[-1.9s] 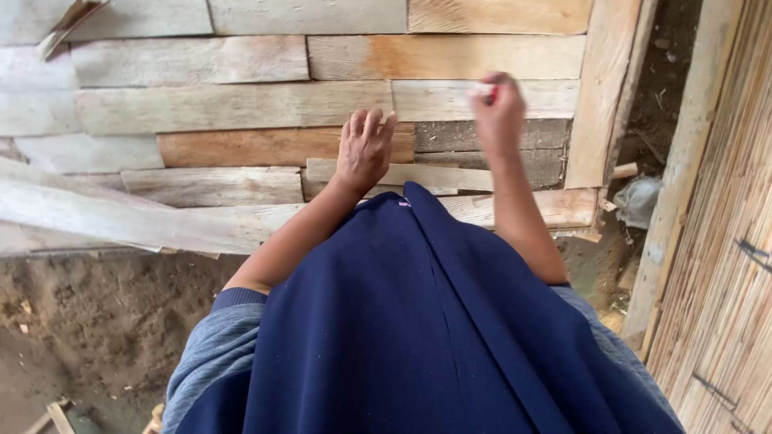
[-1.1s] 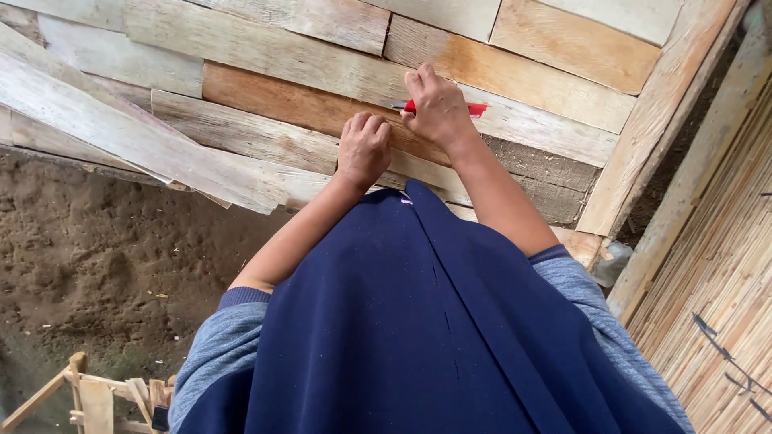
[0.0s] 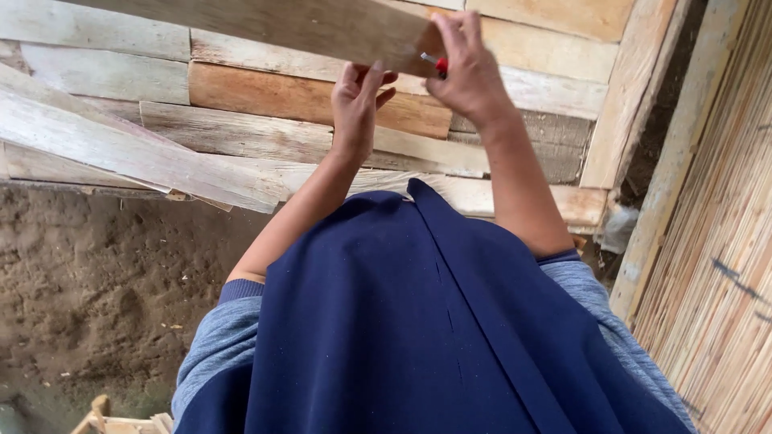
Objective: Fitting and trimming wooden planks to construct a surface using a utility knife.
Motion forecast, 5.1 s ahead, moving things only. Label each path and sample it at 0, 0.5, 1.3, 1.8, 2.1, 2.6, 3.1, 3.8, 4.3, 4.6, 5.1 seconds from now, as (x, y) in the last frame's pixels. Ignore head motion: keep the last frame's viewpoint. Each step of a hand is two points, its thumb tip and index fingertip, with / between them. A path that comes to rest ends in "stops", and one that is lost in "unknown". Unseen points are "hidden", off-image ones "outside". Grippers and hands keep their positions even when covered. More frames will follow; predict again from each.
red utility knife: (444, 66) (510, 120) (549, 149) (612, 154) (613, 152) (607, 125) (569, 137) (608, 147) (613, 152) stops
wide pale wooden plank: (265, 18) (371, 59) (434, 126) (442, 119) (444, 119) (466, 40) (427, 82) (444, 120) (450, 121) (452, 121) (458, 122)
left hand: (380, 64)/(377, 70) (425, 94)/(416, 108) (461, 149)/(481, 110) (469, 148)/(485, 107) (470, 148)/(489, 104) (484, 1)/outside (487, 130)/(473, 125) (470, 151)/(493, 107) (477, 155)/(497, 110) (478, 155)/(497, 109) (484, 153)/(500, 101)
right hand: (431, 82)/(434, 18) (501, 137)/(512, 89) (536, 165)/(548, 114) (590, 144)/(605, 139) (592, 143)/(605, 136) (578, 114)/(590, 97) (543, 139)/(566, 101) (587, 141)/(603, 135) stops

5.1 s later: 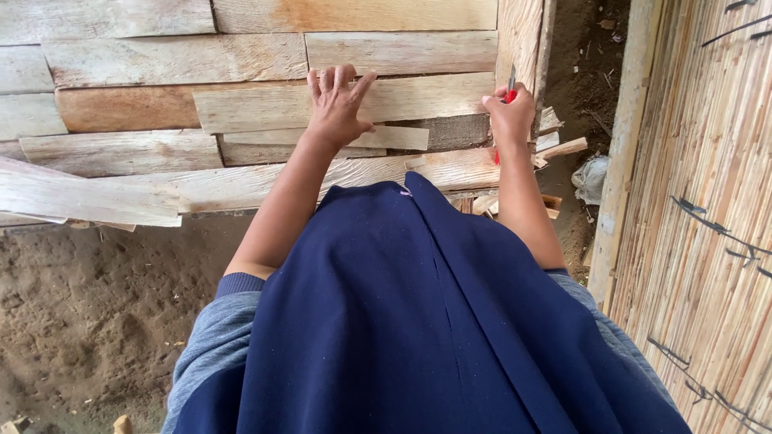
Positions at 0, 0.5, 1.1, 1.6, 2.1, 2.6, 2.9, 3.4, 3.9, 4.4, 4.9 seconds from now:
red utility knife: (508, 104) (422, 120) (408, 124) (407, 125) (391, 135) (383, 151) (399, 137) (415, 118) (354, 153) (323, 163) (331, 172)
narrow pale wooden strip: (353, 137) (353, 137) (353, 137) (353, 137) (319, 136) (311, 157) (323, 134) (397, 82) (339, 95) (316, 96) (324, 101)
left hand: (374, 131)/(374, 74) (304, 128)/(303, 88) (313, 124)/(323, 88) (311, 119)/(325, 91) (316, 116)/(330, 94) (305, 109)/(324, 90) (298, 93)/(319, 85) (307, 115)/(319, 97) (300, 108)/(315, 91) (313, 124)/(310, 92) (313, 122)/(319, 83)
right hand: (485, 100)/(496, 94) (408, 122)/(411, 112) (396, 127)/(400, 112) (394, 127)/(400, 111) (376, 148)/(380, 122) (374, 166)/(376, 141) (395, 160)/(395, 132) (392, 123)/(415, 118) (336, 153)/(356, 142) (313, 161)/(332, 142) (316, 168)/(338, 138)

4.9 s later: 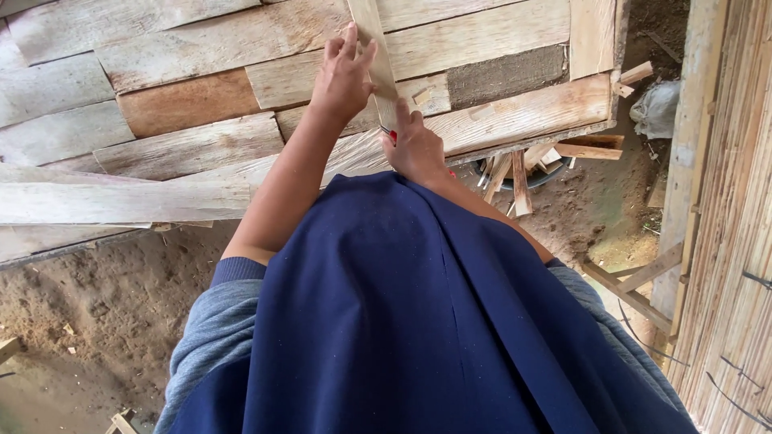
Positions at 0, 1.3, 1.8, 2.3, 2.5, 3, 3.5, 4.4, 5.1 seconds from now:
red utility knife: (397, 139) (399, 138) (397, 137) (425, 94) (412, 87) (406, 87) (411, 111) (406, 86) (411, 116)
left hand: (370, 88)/(372, 43) (378, 90)/(377, 43) (373, 91)/(373, 42) (375, 98)/(375, 41) (378, 102)/(375, 42) (375, 96)/(376, 45) (380, 102)/(375, 42) (379, 104)/(375, 44) (369, 96)/(373, 43)
right hand: (381, 136)/(400, 100) (382, 140)/(398, 102) (380, 142)/(398, 101) (405, 84)/(420, 75) (395, 75)/(409, 57) (390, 74)/(400, 60) (394, 100)/(406, 89) (391, 76)/(403, 62) (397, 107)/(407, 96)

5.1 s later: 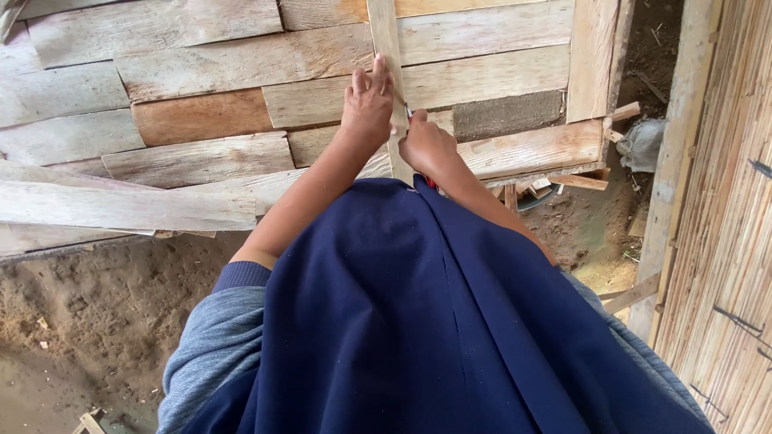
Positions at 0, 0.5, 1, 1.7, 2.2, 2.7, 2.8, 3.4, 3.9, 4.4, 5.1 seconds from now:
red utility knife: (420, 147) (441, 145) (444, 144) (444, 144) (444, 144) (444, 144) (444, 144) (444, 144) (439, 142) (415, 132) (470, 126)
wide pale wooden plank: (416, 86) (416, 86) (416, 86) (416, 86) (424, 85) (436, 85) (437, 85) (418, 92) stops
narrow pale wooden strip: (392, 84) (392, 84) (392, 84) (392, 84) (392, 84) (392, 84) (392, 84) (392, 84) (392, 84) (395, 87) (438, 86)
left hand: (379, 123)/(388, 74) (387, 128)/(389, 74) (385, 119)/(386, 74) (391, 129)/(388, 72) (384, 128)/(388, 74) (382, 125)/(389, 74) (382, 126)/(389, 74) (386, 128)/(390, 75) (367, 112)/(382, 61) (360, 124)/(363, 83) (392, 115)/(383, 76)
right hand: (409, 139)/(418, 128) (430, 149)/(426, 133) (533, 96)/(529, 85) (540, 93)/(536, 89) (530, 82)/(531, 81) (539, 83)/(542, 102) (538, 87)/(541, 105) (513, 109)/(521, 108) (438, 149)/(438, 136) (376, 151)/(411, 118) (457, 138)/(461, 119)

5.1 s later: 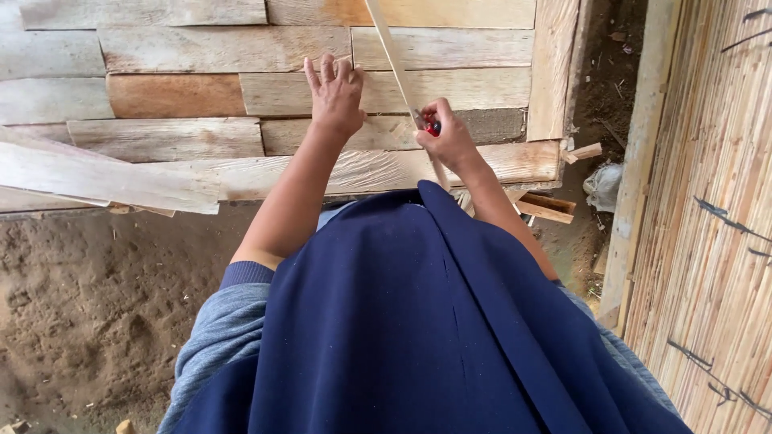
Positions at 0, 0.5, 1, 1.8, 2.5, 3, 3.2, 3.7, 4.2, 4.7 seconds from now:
red utility knife: (433, 127) (532, 95) (502, 97) (487, 98) (460, 83) (423, 87) (417, 90) (412, 96) (479, 84) (494, 77)
wide pale wooden plank: (386, 92) (377, 87) (391, 62) (452, 67) (439, 92) (448, 93) (446, 101) (440, 112) (432, 95) (447, 83)
narrow pale wooden strip: (404, 84) (546, 68) (521, 58) stops
left hand: (363, 114)/(357, 76) (350, 81)/(361, 81) (365, 54)/(366, 61) (390, 61)/(389, 78) (408, 89)/(394, 90) (402, 86)/(381, 97) (398, 93)/(385, 97) (393, 100)/(379, 106) (436, 127)/(430, 39) (463, 129)/(460, 14)
right hand: (418, 133)/(424, 117) (524, 94)/(543, 87) (507, 82)/(504, 71) (503, 80)/(482, 48) (428, 84)/(449, 75) (413, 92)/(422, 81) (414, 97)/(421, 90) (402, 105)/(416, 97) (436, 64)/(447, 68) (475, 63)/(470, 41)

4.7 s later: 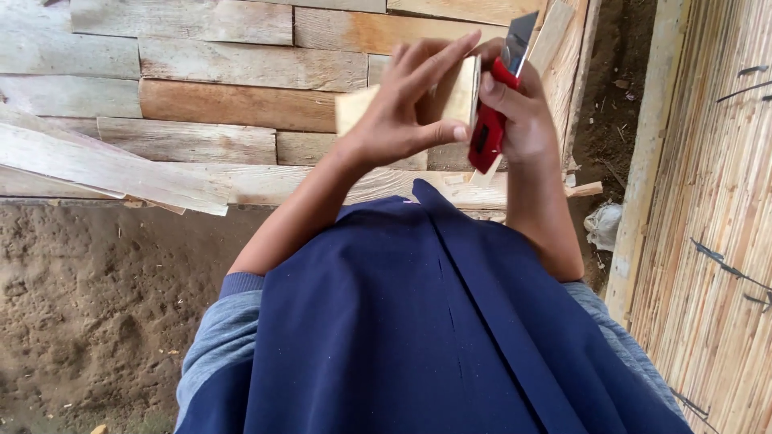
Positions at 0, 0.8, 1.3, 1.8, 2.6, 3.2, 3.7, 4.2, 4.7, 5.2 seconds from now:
red utility knife: (499, 96) (473, 81) (462, 101) (498, 123) (460, 135) (450, 131) (446, 133) (451, 139) (458, 146) (466, 153)
wide pale wooden plank: (456, 96) (471, 89) (464, 116) (489, 128) (472, 124) stops
left hand: (467, 138)/(471, 37) (434, 135)/(413, 75) (406, 110)/(393, 113) (421, 151)/(431, 102) (442, 147)/(432, 110) (434, 141)/(439, 111) (435, 140)/(437, 106) (435, 144)/(436, 104) stops
right hand: (482, 81)/(479, 63) (455, 81)/(467, 54) (450, 108)/(460, 93) (486, 116)/(486, 101) (453, 135)/(463, 126) (459, 131)/(457, 124) (459, 130)/(455, 119) (457, 144)/(458, 136) (460, 157)/(459, 143) (460, 160)/(469, 149)

